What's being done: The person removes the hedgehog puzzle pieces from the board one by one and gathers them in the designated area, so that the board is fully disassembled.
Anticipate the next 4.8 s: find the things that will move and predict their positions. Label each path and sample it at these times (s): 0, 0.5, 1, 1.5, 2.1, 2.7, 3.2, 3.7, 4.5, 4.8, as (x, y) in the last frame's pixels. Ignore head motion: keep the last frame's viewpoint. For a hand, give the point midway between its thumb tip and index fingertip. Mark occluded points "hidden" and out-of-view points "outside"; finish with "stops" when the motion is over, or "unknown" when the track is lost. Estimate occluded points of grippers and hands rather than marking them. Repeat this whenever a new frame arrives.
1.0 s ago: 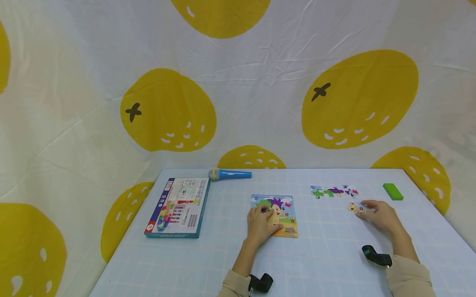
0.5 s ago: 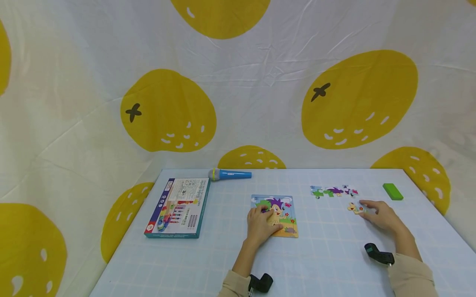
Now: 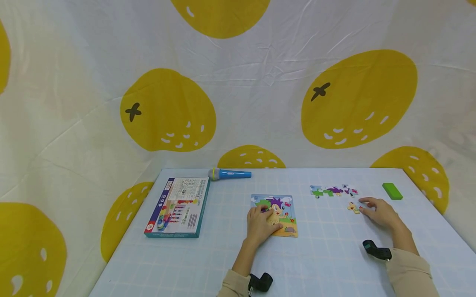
left hand: (278, 218) (278, 218) (278, 218) (277, 218) (271, 221) (265, 222) stops
right hand: (363, 208) (363, 206) (365, 205) (366, 203) (326, 196) (279, 209) (272, 214) stops

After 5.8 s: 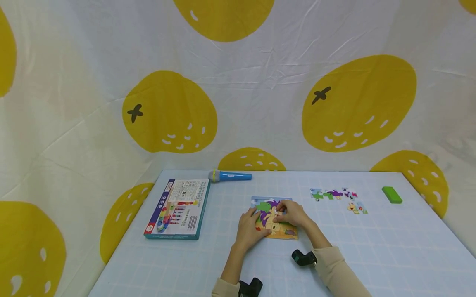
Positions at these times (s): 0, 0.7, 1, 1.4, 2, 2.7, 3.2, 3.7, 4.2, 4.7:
puzzle piece with beige hedgehog body: (273, 218) (273, 217) (273, 217) (273, 216) (275, 211) (303, 206) (332, 212) (334, 213) stops
right hand: (276, 218) (274, 216) (275, 217) (274, 216) (280, 208) (310, 203) (337, 207) (338, 216) stops

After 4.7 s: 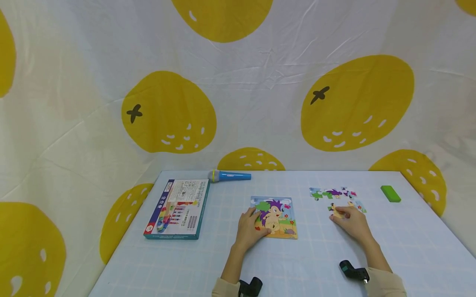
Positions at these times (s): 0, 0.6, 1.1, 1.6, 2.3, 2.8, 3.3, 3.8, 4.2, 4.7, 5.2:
right hand: (335, 215) (336, 213) (338, 213) (338, 213) (340, 213) (340, 213) (340, 211) (307, 206) (276, 211) (263, 216) (261, 218)

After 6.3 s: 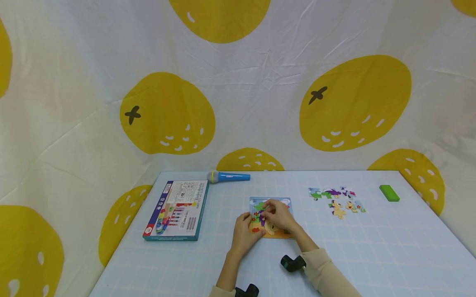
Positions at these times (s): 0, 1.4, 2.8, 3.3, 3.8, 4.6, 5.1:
puzzle piece with purple spikes and red flower: (257, 217) (310, 210) (314, 211) (315, 211) (317, 210) stops
right hand: (262, 213) (316, 209) (317, 213) (317, 212) (319, 210) stops

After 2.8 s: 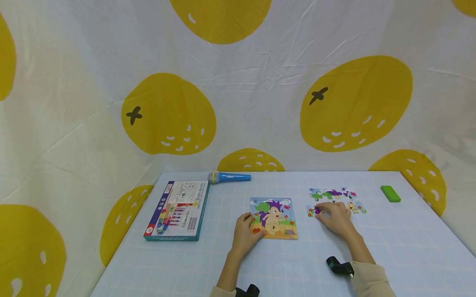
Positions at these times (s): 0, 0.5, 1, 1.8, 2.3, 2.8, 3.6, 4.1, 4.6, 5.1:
right hand: (318, 213) (318, 212) (320, 210) (322, 209) (322, 209) (323, 209) (297, 206) (269, 213) (258, 216) (255, 218)

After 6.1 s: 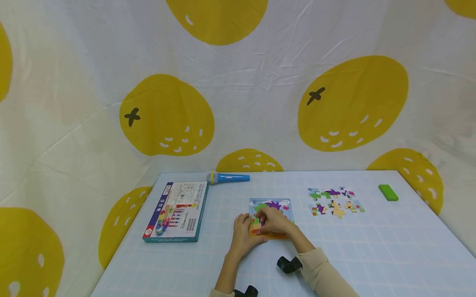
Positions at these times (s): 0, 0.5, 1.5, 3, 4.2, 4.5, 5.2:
green and orange corner puzzle piece: hidden hidden (285, 231) (289, 227) (368, 233) (369, 234) (367, 229)
left hand: (259, 229) (260, 228) (264, 232) (272, 237) stops
right hand: (256, 228) (256, 227) (273, 229) (292, 223) (370, 230) (369, 234) (366, 231)

